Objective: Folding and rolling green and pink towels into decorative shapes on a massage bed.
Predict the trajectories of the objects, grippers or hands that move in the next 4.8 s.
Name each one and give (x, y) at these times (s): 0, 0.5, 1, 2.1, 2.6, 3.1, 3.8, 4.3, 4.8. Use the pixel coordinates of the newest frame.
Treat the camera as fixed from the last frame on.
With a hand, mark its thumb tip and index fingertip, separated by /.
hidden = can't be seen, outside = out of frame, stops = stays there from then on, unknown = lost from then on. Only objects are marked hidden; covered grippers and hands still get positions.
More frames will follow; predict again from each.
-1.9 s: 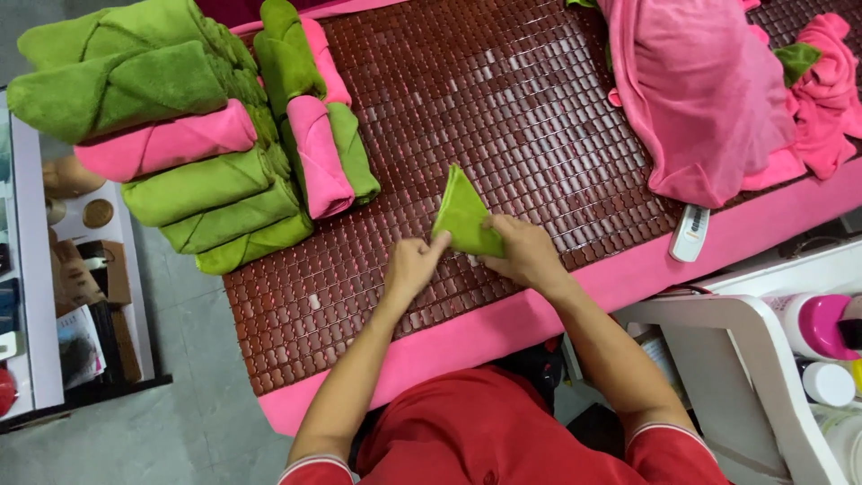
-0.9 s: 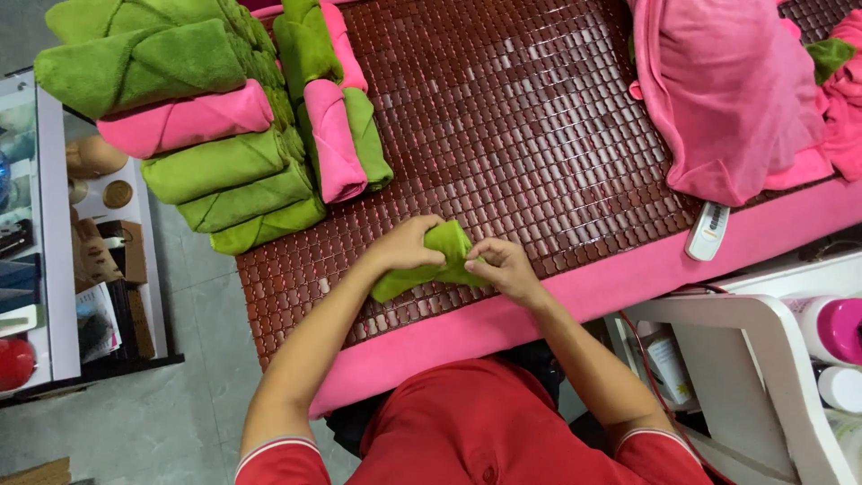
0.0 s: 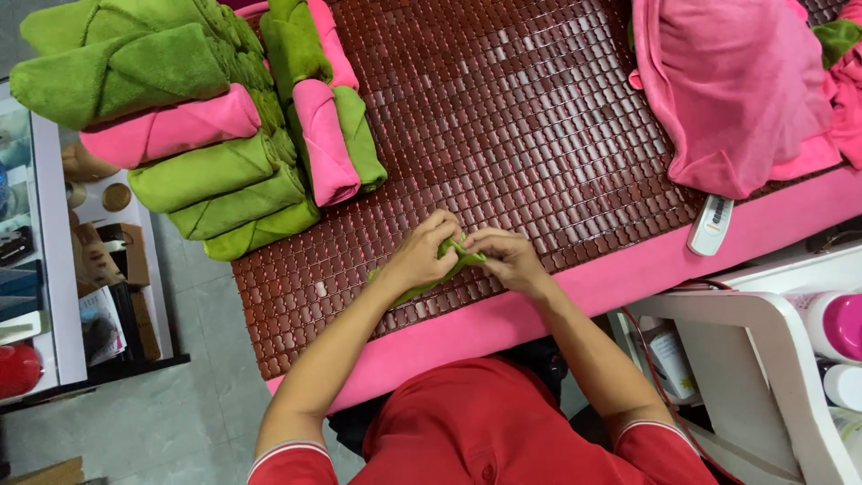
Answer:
green towel roll: (444, 267) (442, 268) (440, 255) (435, 249) (437, 250) (455, 255) (456, 241) (462, 243) (443, 113)
left hand: (455, 255)/(458, 248) (453, 241)/(455, 242) (443, 248)/(454, 228) (456, 262)/(439, 223) (429, 245)/(392, 212) (458, 288)/(450, 227) (434, 288)/(439, 217) (429, 278)/(437, 221) (419, 252)/(409, 238)
right hand: (467, 257)/(464, 253) (463, 241)/(470, 234) (450, 242)/(451, 236) (442, 243)/(451, 246) (454, 299)/(454, 242) (454, 248)/(461, 227) (477, 269)/(466, 213) (494, 275)/(481, 222) (453, 141)/(461, 107)

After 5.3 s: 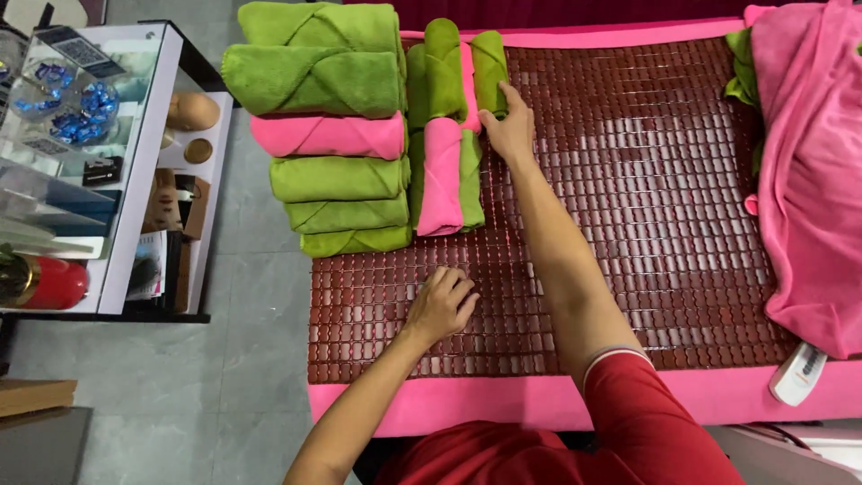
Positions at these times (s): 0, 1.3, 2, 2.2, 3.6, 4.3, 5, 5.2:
green towel roll: (490, 74) hidden (508, 84) stops
pink towel roll: (440, 176) (489, 45) (492, 59) stops
pale green towel roll: (470, 179) (470, 179) (468, 185) (493, 184) (424, 53) stops
olive green towel roll: (416, 176) (416, 176) (416, 176) (416, 176) (458, 201) (458, 34) (480, 49) (480, 49)
right hand: (481, 111)/(502, 80) (478, 74)/(506, 58) (462, 210)/(486, 182) (499, 210)/(514, 188) (464, 217)/(480, 193) (459, 49)/(481, 42) (626, 233)/(636, 230) (773, 302)/(819, 288)

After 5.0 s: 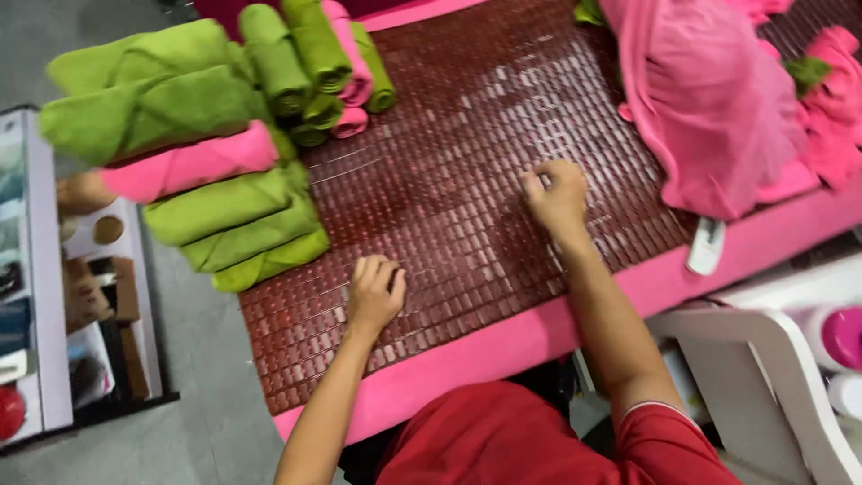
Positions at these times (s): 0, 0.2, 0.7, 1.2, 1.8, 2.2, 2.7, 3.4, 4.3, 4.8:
loose pink towel: (707, 105) (707, 105) (691, 94) (524, 167) (529, 236) (520, 271) (517, 360) (526, 32) (508, 161) (527, 329)
left hand: (400, 270)/(399, 267) (402, 269)/(400, 268) (507, 276)/(506, 263) (525, 311)/(512, 303) (463, 330)/(452, 331) (450, 376)/(458, 375) (426, 345)/(444, 352) (404, 100)/(417, 91) (414, 315)/(423, 311) (416, 194)/(426, 210)
right hand: (523, 176)/(531, 171) (666, 197)/(695, 172) (643, 192)/(632, 167) (502, 309)/(519, 284) (604, 353)/(639, 351) (635, 413)/(646, 393) (706, 293)/(672, 301) (662, 75)/(648, 71) (614, 301)/(606, 297) (671, 151)/(667, 185)

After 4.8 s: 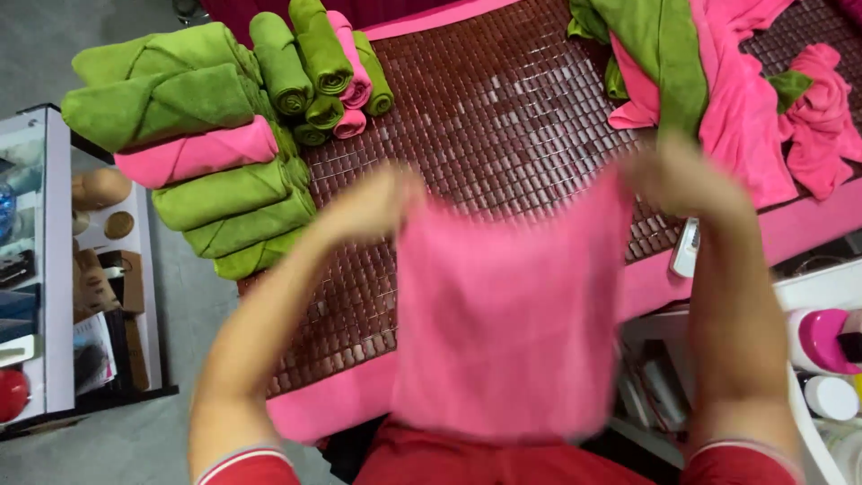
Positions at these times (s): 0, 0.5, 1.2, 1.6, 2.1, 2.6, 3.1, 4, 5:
loose pink towel: (509, 321) (505, 210) (502, 109) (499, 158) (489, 176) (489, 176) (489, 176) (489, 176) (485, 202)
left hand: (405, 188)/(414, 204) (389, 65)/(395, 70) (418, 221)/(420, 225) (407, 305)/(409, 307) (494, 206)/(491, 178) (438, 154)/(420, 128) (477, 227)/(458, 191) (440, 357)/(428, 304) (404, 342)/(406, 332)
right hand: (649, 152)/(646, 185) outside (593, 213)/(578, 202) (605, 297)/(589, 284) (538, 209)/(545, 189) (524, 203)/(536, 177) (500, 187)/(511, 169) (570, 272)/(586, 239) (598, 330)/(593, 310)

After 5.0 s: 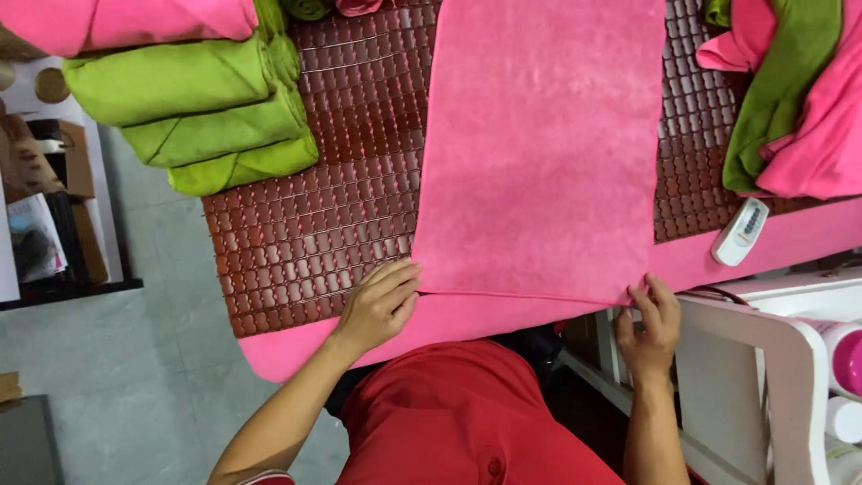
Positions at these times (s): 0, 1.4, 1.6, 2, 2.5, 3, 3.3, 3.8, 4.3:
loose pink towel: (541, 141) (543, 142) (542, 132) (541, 118) (536, 54) (544, 51) (544, 49) (535, 67) (547, 68)
left hand: (418, 294)/(422, 283) (410, 284)/(413, 286) (407, 288)/(403, 296) (413, 293)/(415, 293) (403, 282)/(401, 287) (401, 282)/(396, 287) (403, 283)/(397, 287) (406, 279)/(409, 267) (393, 278)/(401, 273)
right hand: (628, 306)/(632, 286) (638, 303)/(633, 294) (638, 307)/(632, 301) (663, 301)/(661, 298) (480, 24)/(478, 26) (433, 41)/(451, 47) (465, 38)/(474, 35) (626, 74)/(639, 66) (655, 69)/(658, 80)

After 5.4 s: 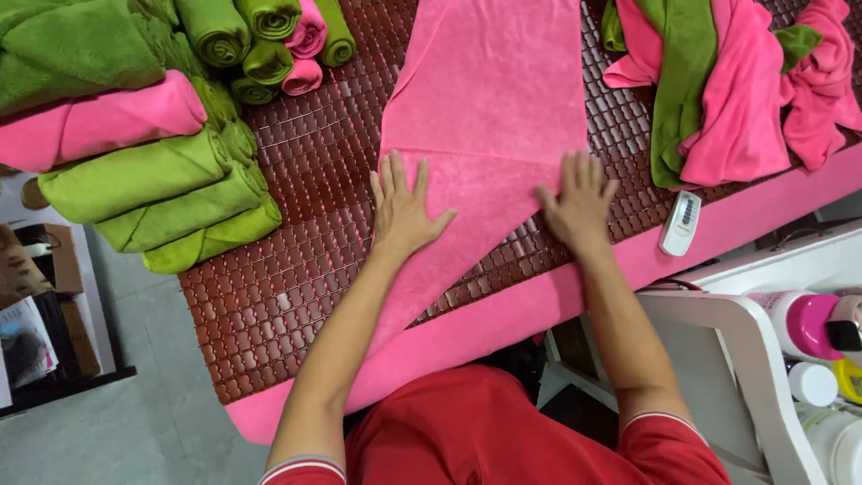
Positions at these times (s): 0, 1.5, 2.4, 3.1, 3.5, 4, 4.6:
loose pink towel: (482, 148) (482, 148) (474, 158) (457, 239) (459, 226) stops
left hand: (458, 214)/(423, 163) (415, 373)/(386, 322) (364, 366)/(366, 351) (204, 372)/(216, 358) (417, 252)/(389, 212) (426, 256)/(386, 207) (428, 257)/(386, 204)
right hand: (533, 185)/(562, 156) (406, 204)/(399, 164) (575, 190)/(564, 179) (512, 335)/(519, 340) (419, 213)/(412, 187) (448, 105)/(456, 72) (473, 114)/(489, 75)

